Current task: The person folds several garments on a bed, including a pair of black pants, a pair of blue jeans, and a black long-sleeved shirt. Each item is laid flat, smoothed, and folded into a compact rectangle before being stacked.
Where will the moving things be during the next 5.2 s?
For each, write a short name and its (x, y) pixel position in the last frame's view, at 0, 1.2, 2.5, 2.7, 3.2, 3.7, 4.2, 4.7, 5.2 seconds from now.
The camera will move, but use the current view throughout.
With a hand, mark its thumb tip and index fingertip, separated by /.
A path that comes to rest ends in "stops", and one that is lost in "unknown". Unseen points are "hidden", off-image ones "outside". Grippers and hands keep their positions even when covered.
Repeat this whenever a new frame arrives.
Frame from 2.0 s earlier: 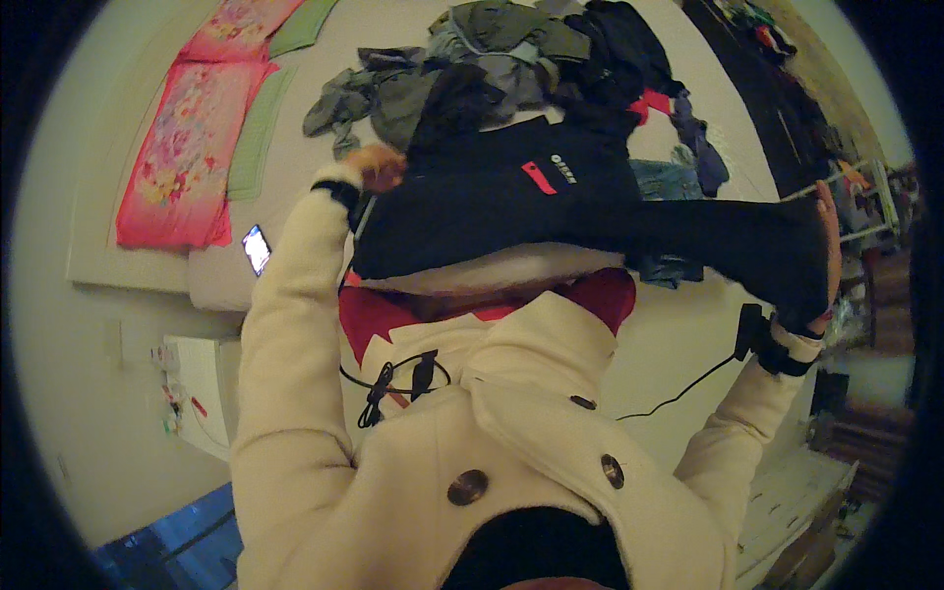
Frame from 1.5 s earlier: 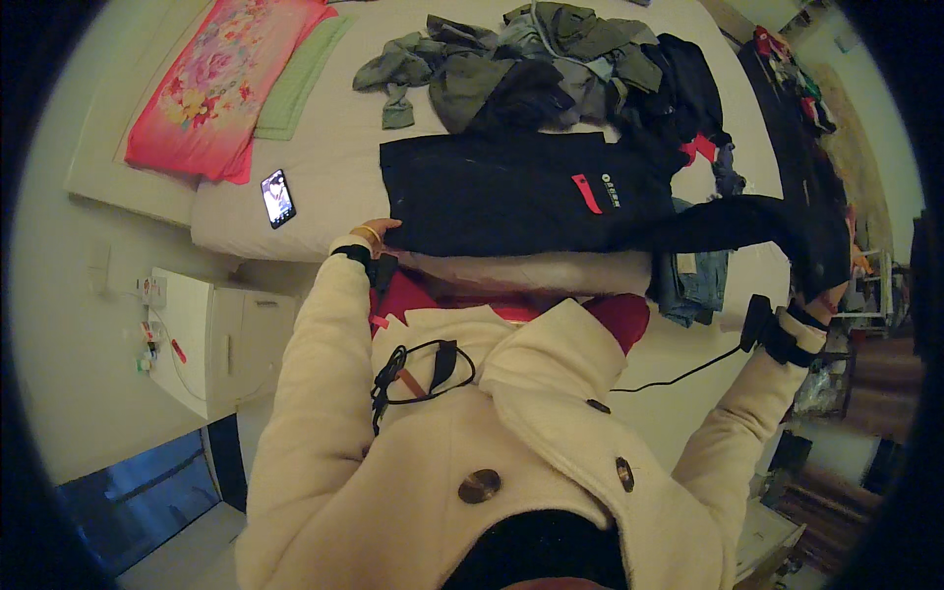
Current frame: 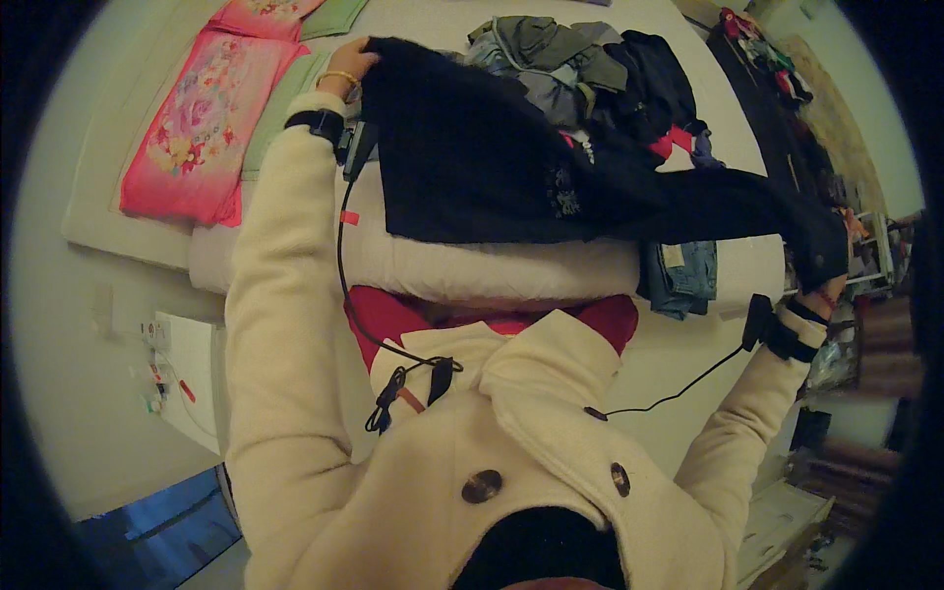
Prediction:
black jacket with red pocket stripe: (509, 165) (525, 195) (492, 215) (502, 206) (518, 220) (625, 55) (494, 209) (480, 207) (476, 209)
left hand: (375, 55)/(377, 45) (416, 216)/(411, 221) (355, 248)/(360, 251) (347, 238)/(352, 230) (309, 92)/(321, 88) (306, 8)/outside (355, 278)/(353, 268) (350, 235)/(344, 241) (365, 246)/(352, 248)
right hand: (831, 225)/(826, 203) (828, 207)/(818, 185) (817, 197)/(805, 178) (824, 204)/(813, 184) (844, 175)/(831, 148) unknown

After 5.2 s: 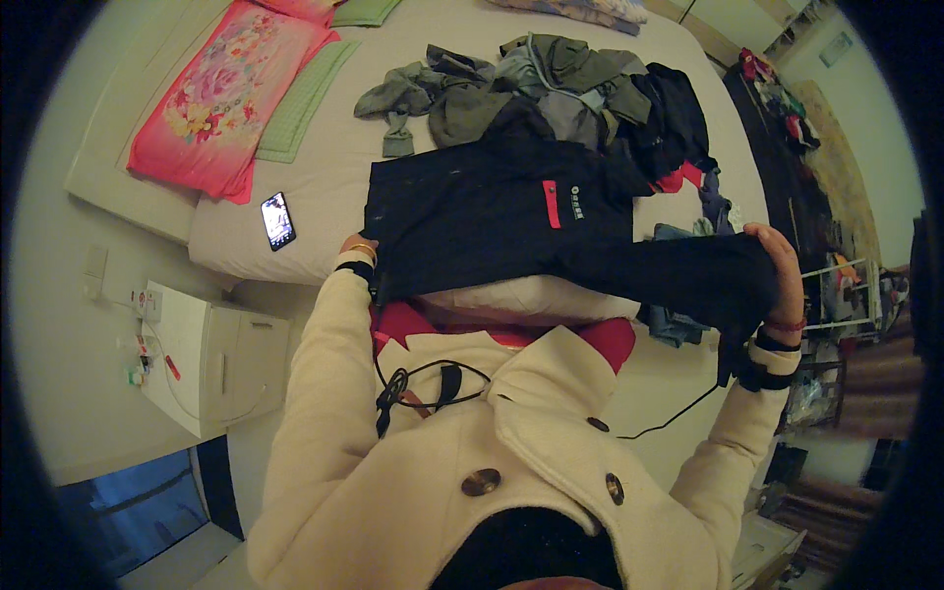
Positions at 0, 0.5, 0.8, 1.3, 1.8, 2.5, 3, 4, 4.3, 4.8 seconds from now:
black jacket with red pocket stripe: (501, 218) (496, 224) (490, 230) (492, 231) (489, 234) (496, 201) (483, 199) (516, 223) (511, 217) (524, 204)
left hand: (375, 242)/(360, 242) (337, 235)/(342, 233) (355, 273)/(360, 276) (359, 228)/(363, 223) (365, 266)/(352, 276) (347, 171)/(349, 158) (578, 241)/(583, 181) (512, 149)/(526, 155) (500, 153)/(515, 158) (531, 124)/(540, 132)
right hand: (764, 233)/(749, 229) (756, 229)/(741, 228) (752, 232)/(737, 231) (714, 216)/(699, 214) (698, 201)/(680, 195) (706, 214)/(690, 211) (646, 146)/(623, 132) (573, 304)/(574, 303) (578, 219)/(579, 206) (603, 209)/(592, 208)

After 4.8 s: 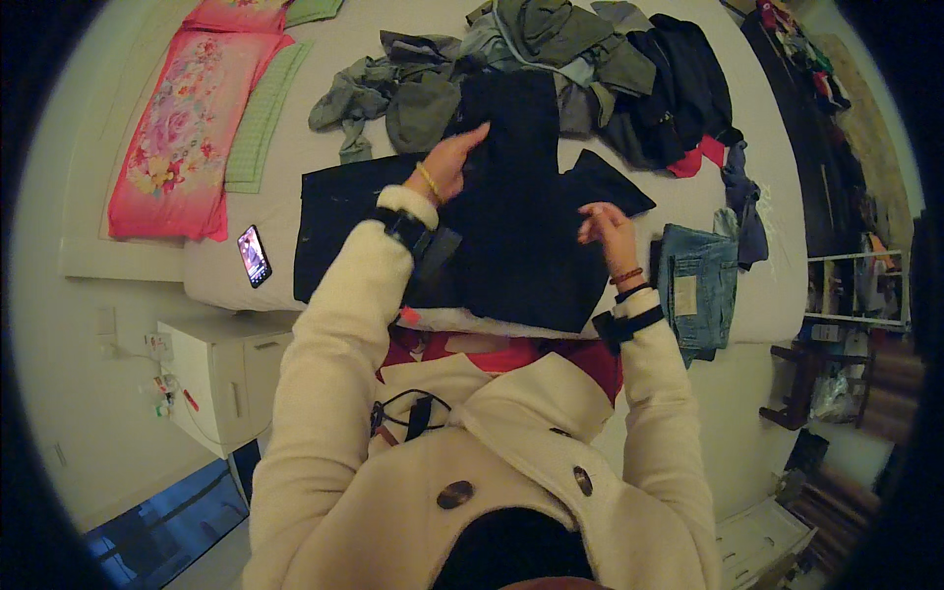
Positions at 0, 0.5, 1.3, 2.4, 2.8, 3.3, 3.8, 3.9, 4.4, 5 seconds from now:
left hand: (486, 126)/(501, 131) (499, 182)/(521, 164) (405, 221)/(390, 200) (364, 259)/(356, 246) (435, 264)/(439, 248) (388, 249)/(401, 253) (364, 199)/(380, 209) (371, 202)/(380, 211) (351, 240)/(361, 237) (354, 249)/(360, 244)
right hand: (594, 216)/(583, 212) (563, 203)/(550, 199) (591, 232)/(608, 229) (543, 226)/(548, 204) (438, 242)/(440, 245) (412, 237)/(410, 220) (477, 264)/(487, 250) (497, 258)/(506, 244) (507, 241)/(517, 217) (445, 306)/(437, 275)

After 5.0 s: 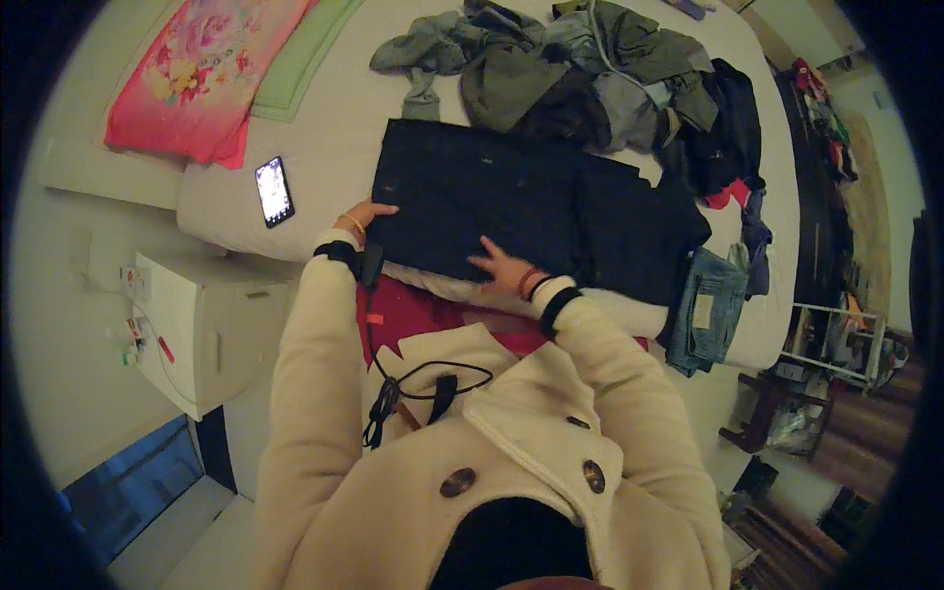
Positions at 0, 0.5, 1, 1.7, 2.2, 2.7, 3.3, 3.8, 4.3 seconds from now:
black jacket with red pocket stripe: (528, 214) (592, 218) (586, 217) (571, 233) (562, 233) (555, 235) (545, 228) (521, 210) (531, 226)
left hand: (401, 204)/(402, 201) (548, 235)/(540, 199) (488, 241)/(482, 235) (474, 173)/(458, 168) (516, 200)/(518, 186) (549, 208)/(543, 187) (514, 208)/(512, 185) (498, 201)/(498, 192) (520, 222)/(513, 200)
right hand: (486, 282)/(480, 249) (523, 302)/(517, 290) (545, 264)/(550, 234) (554, 280)/(551, 259) (653, 208)/(661, 221) (619, 251)/(613, 238) (617, 242)/(628, 234) (530, 231)/(532, 221) (540, 252)/(539, 243)

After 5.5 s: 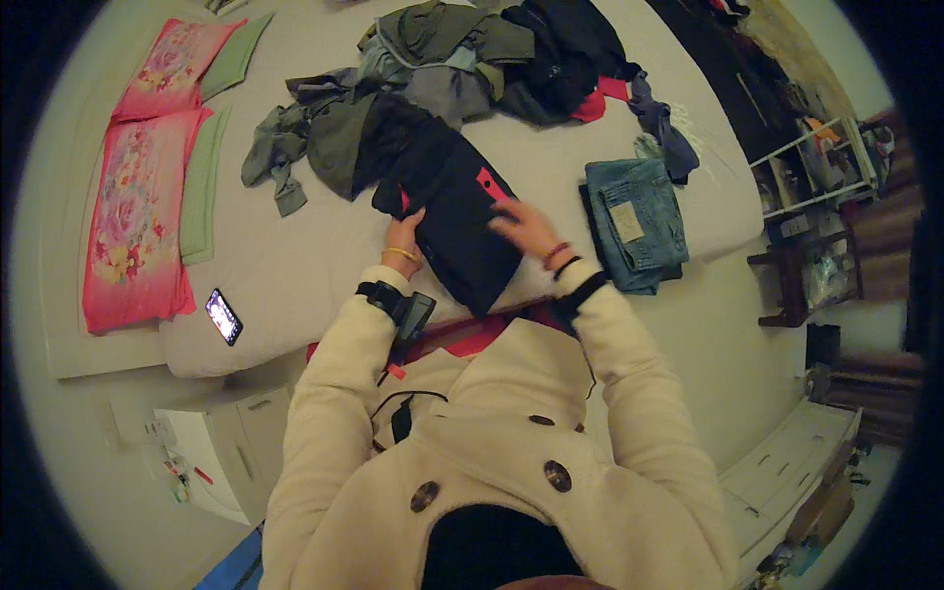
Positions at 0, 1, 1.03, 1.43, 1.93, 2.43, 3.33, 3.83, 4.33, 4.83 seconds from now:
black jacket with red pocket stripe: (454, 214) (537, 226) (538, 226) (610, 202) (573, 197) (567, 214) (563, 202) (556, 209) stops
folded blue jeans: (636, 221) (620, 228) (617, 227) (651, 201) (688, 183) (645, 195) (660, 188) stops
olive green long-sleeved shirt: (450, 32) (450, 32) (450, 32) (450, 32) (450, 32) (450, 32) (450, 32) (450, 32) (441, 39) (434, 137)
left hand: (423, 207)/(420, 195) (520, 234)/(512, 222) (522, 234)/(514, 223) (590, 196)/(584, 180) (537, 197)/(533, 187) (535, 223)/(524, 209) (470, 216)/(457, 195) (452, 256)/(452, 201) unknown
right hand: (500, 225)/(504, 207) (656, 213)/(645, 221) (652, 214)/(641, 222) (678, 191)/(684, 188) (719, 177)/(712, 172) (651, 192)/(670, 170) (524, 236)/(537, 199) (500, 105)/(514, 75) (489, 74)/(493, 62) (459, 256)/(450, 249)

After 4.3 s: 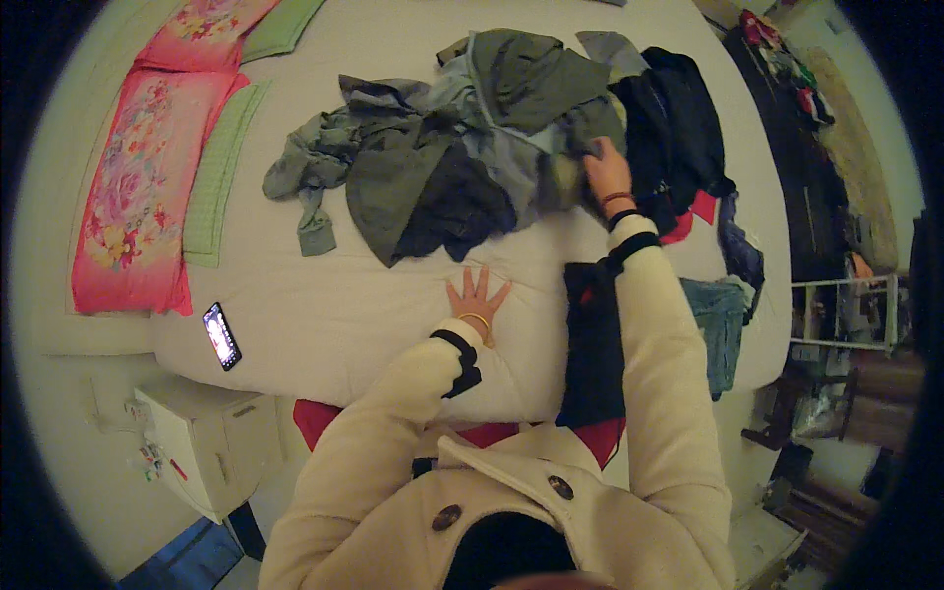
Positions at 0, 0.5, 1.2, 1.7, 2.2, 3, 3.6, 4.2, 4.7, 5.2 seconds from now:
olive green long-sleeved shirt: (543, 86) (504, 213) (499, 348) (459, 277) (455, 310) (461, 286) (366, 230) (366, 230) (366, 230) hidden
black jacket with red collar: (676, 136) (676, 136) (676, 136) (676, 136) (676, 136) (676, 136) (676, 136) (676, 136) (662, 141) (446, 195)
right hand: (587, 155)/(595, 139) (496, 367)/(487, 351) (499, 346)/(535, 314) (622, 306)/(610, 283) (533, 361)/(531, 359) (528, 326)/(516, 310) (682, 184)/(706, 180) (657, 155)/(687, 140) (695, 122)/(683, 115) (330, 236)/(321, 213)

